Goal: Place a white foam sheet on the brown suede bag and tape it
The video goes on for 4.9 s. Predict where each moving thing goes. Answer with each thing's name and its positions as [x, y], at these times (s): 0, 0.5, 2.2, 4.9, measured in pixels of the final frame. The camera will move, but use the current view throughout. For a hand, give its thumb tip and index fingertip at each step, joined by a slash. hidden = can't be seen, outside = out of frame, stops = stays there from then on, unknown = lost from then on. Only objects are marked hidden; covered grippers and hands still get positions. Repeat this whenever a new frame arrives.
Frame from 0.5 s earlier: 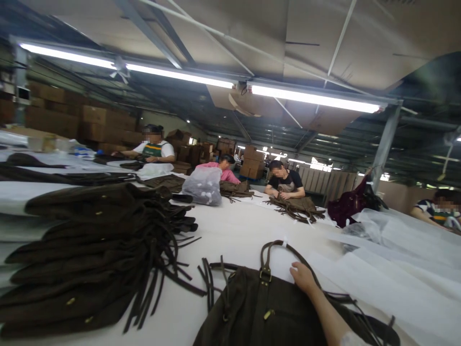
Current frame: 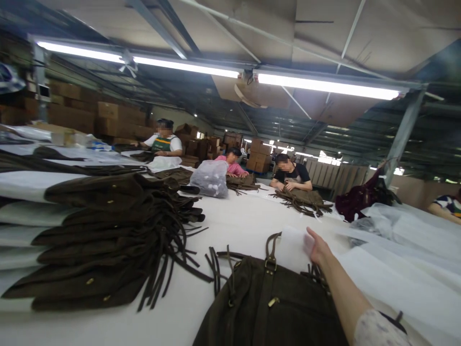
brown suede bag: [281, 308] [281, 308] [281, 308] outside
white foam sheet: hidden [330, 330] outside outside

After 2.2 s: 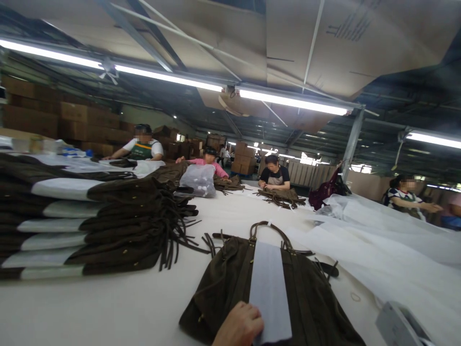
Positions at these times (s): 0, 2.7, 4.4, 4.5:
brown suede bag: [268, 293] [272, 288] [281, 283] [284, 283]
white foam sheet: [269, 288] [272, 288] [282, 289] [282, 290]
left hand: outside/[259, 340] outside/[277, 335] [276, 345]/[282, 336] [275, 344]/[282, 338]

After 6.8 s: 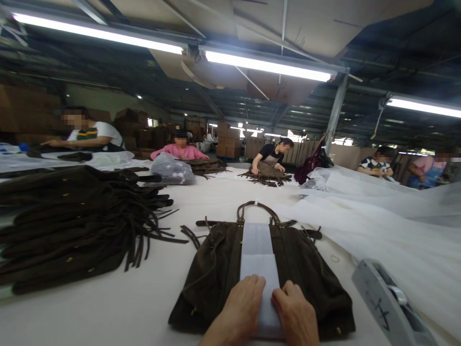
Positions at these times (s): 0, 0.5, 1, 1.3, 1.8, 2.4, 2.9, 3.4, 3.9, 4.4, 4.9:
white foam sheet: [259, 272] [263, 262] [264, 264] [263, 263] [263, 269] [261, 266] [256, 263] stops
piece of clear tape: hidden hidden [405, 291] [414, 295] outside [290, 271] [273, 258] [272, 258] [273, 258] stops
left hand: [253, 311]/[266, 287] [262, 274]/[267, 272] [258, 270]/[266, 271] [258, 267]/[267, 269] [256, 273]/[265, 273] [256, 287]/[265, 278] [258, 288]/[267, 261] [261, 288]/[272, 263] [264, 285]/[273, 269] stops
right hand: [280, 300]/[277, 304] [373, 275]/[366, 273] [404, 283]/[413, 311] [431, 299]/[441, 313] outside [284, 263]/[282, 265] [269, 246]/[269, 248] [267, 248]/[268, 251] [268, 245]/[269, 251] [270, 234]/[274, 238] [270, 258]/[271, 238]

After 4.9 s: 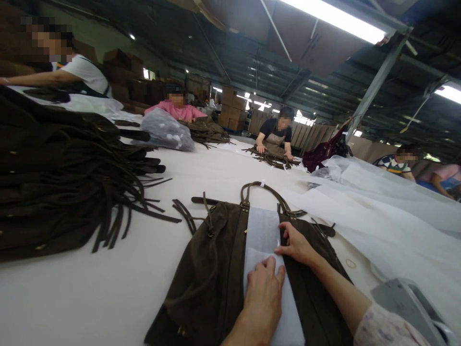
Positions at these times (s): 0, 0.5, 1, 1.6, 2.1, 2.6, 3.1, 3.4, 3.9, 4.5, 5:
white foam sheet: [264, 258] [262, 259] [265, 279] [266, 275] stops
piece of clear tape: hidden hidden hidden hidden outside outside [320, 322] [243, 253] [245, 248] stops
left hand: [274, 287]/[284, 268] [272, 288]/[281, 270] [250, 285]/[251, 279] [251, 270]/[251, 264] [252, 268]/[251, 263] [253, 270]/[254, 262] [247, 295]/[248, 282] [241, 302]/[243, 290] [241, 301]/[246, 290] [240, 299]/[251, 270] [241, 296]/[251, 273]
right hand: [277, 254]/[279, 229] [279, 237]/[272, 237] [276, 263]/[267, 261] outside outside outside [318, 318]/[310, 319] [250, 244]/[248, 244] [249, 238]/[247, 244] [245, 240]/[247, 243] [248, 238]/[248, 240]

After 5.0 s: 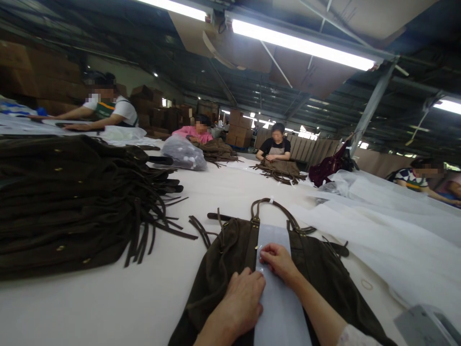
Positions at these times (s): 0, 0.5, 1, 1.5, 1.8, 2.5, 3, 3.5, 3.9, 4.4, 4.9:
brown suede bag: [275, 284] [275, 284] [275, 284] [275, 284] [275, 284] [275, 284] [285, 296] [312, 295] [292, 281] [280, 270] [282, 287]
piece of clear tape: [261, 260] [261, 262] [264, 253] [262, 258] [262, 258] [267, 246] stops
left hand: [259, 309]/[266, 288] [261, 306]/[267, 290] [259, 309]/[267, 286] [261, 305]/[267, 291] [259, 307]/[267, 292] [258, 297]/[265, 299] [362, 323]/[388, 309] [377, 282]/[387, 292] [381, 318]/[400, 313] [359, 330]/[368, 304] [368, 322]/[371, 300]
right hand: [262, 253]/[262, 255] [262, 250]/[261, 252] [265, 238]/[266, 241] [260, 265]/[263, 244] [263, 245]/[265, 244] [291, 239]/[289, 238] [387, 304]/[370, 296] [406, 302]/[380, 284] [360, 311]/[349, 298] [340, 265]/[330, 251] [376, 320]/[370, 318]

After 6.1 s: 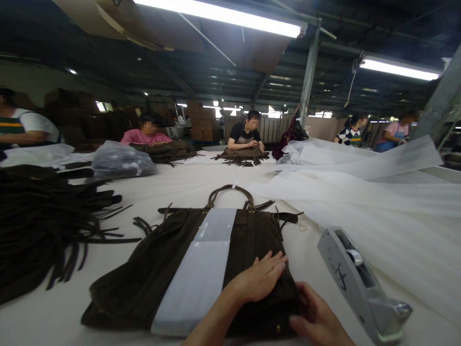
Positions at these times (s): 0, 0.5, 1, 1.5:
brown suede bag: [202, 271] [210, 275] stops
left hand: [285, 268]/[290, 260] [292, 272]/[300, 261] [292, 286]/[300, 268] [288, 291]/[299, 269]
right hand: [294, 328]/[283, 294] [305, 304]/[301, 302] [306, 294]/[289, 276] [308, 305]/[291, 292]

